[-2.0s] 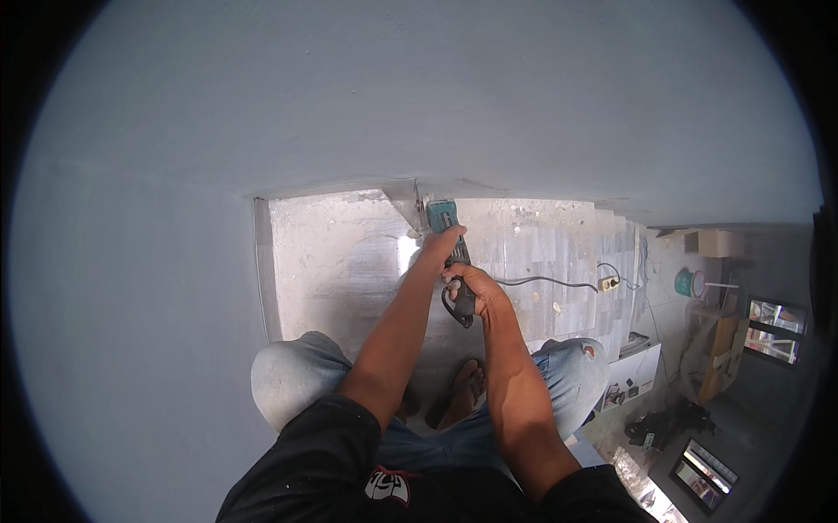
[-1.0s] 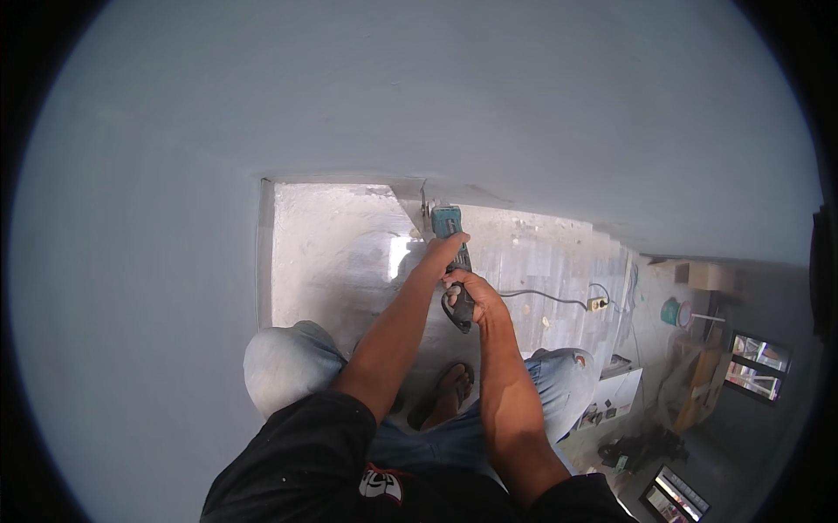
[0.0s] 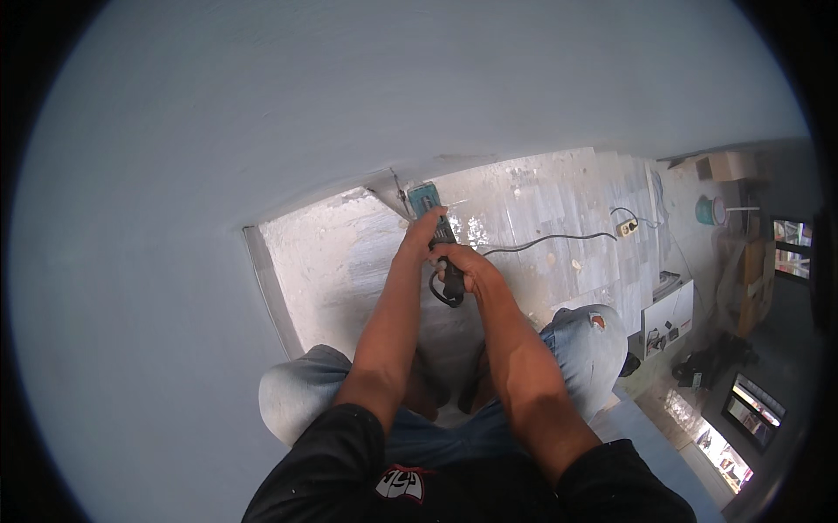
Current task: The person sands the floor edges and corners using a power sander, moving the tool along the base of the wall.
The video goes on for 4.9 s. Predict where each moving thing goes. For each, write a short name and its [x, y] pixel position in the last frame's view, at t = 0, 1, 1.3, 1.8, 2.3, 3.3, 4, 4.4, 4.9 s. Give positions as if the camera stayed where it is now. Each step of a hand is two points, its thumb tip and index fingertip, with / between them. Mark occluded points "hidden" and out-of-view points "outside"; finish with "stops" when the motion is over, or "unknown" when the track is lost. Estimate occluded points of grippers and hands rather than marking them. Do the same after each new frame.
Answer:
teal corded power sander: [433, 220] [435, 222] [436, 220] [441, 222] [446, 222] [457, 231] [452, 227] [481, 223] [533, 240]
left hand: [444, 208]/[444, 217] [445, 209]/[445, 218] [448, 208]/[448, 218] [452, 207]/[453, 219] [461, 209]/[460, 222] [456, 222]/[468, 234] [453, 216]/[462, 235] [479, 223]/[484, 230] [531, 250]/[551, 263]
right hand: [432, 253]/[433, 253] [435, 258]/[436, 259] [438, 259]/[438, 257] [445, 260]/[443, 259] [454, 262]/[453, 258] [442, 273]/[453, 264] [438, 264]/[467, 244] [454, 269]/[454, 261] [519, 304]/[531, 286]

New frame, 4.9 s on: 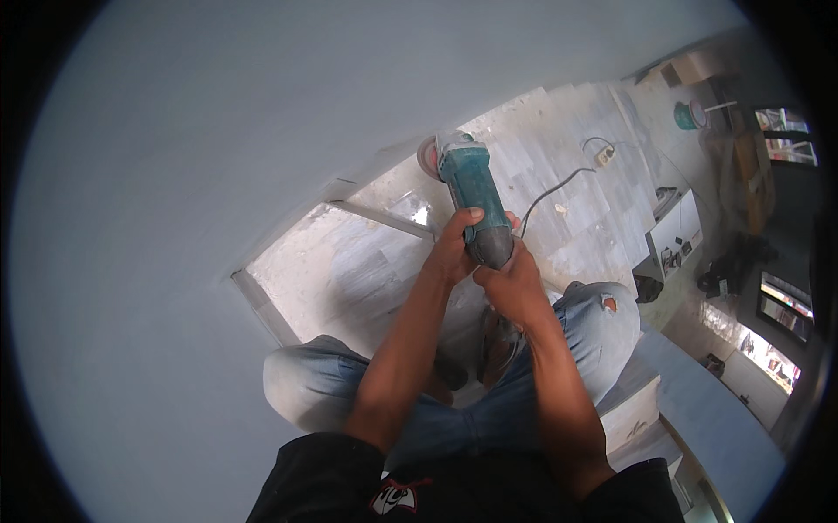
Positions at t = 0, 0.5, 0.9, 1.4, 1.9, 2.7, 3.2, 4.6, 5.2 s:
teal corded power sander: [477, 199] [464, 198] [450, 193] [458, 173] [468, 193] [412, 186] [416, 176] [412, 161] [411, 160]
left hand: [476, 210]/[506, 215] [471, 200]/[483, 209] [465, 186]/[480, 190] [481, 169]/[494, 162] [486, 192]/[493, 181] [423, 177]/[420, 168] [424, 163]/[418, 161] [428, 158]/[420, 152] [428, 161]/[419, 149]
right hand: [482, 268]/[492, 245] [475, 275]/[487, 245] [494, 261]/[499, 221] [537, 221]/[526, 169] [543, 221]/[544, 198] [494, 174]/[484, 149] [489, 166]/[482, 144] [485, 160]/[480, 139] [486, 155]/[479, 135]

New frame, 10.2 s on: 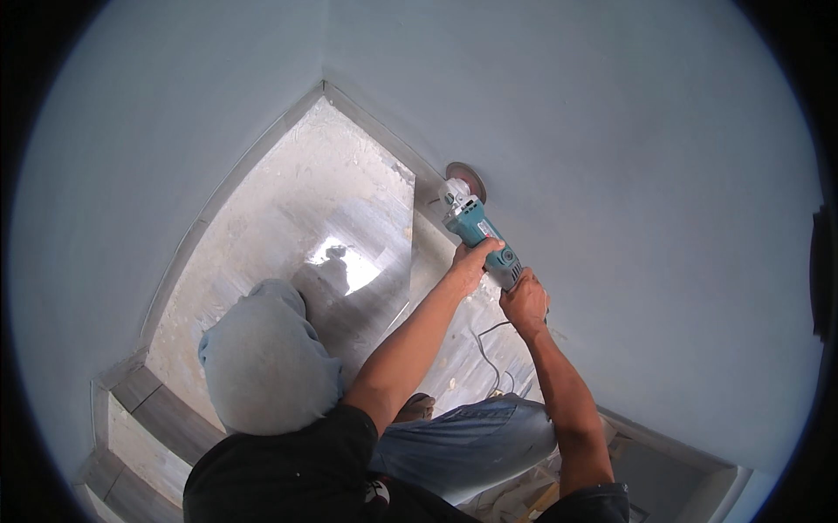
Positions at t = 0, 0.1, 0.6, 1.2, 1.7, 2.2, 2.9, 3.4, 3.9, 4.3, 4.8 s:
teal corded power sander: [479, 231] [478, 228] [475, 227] [476, 226] [473, 224] [476, 225] [470, 217] [474, 229] [482, 233] stops

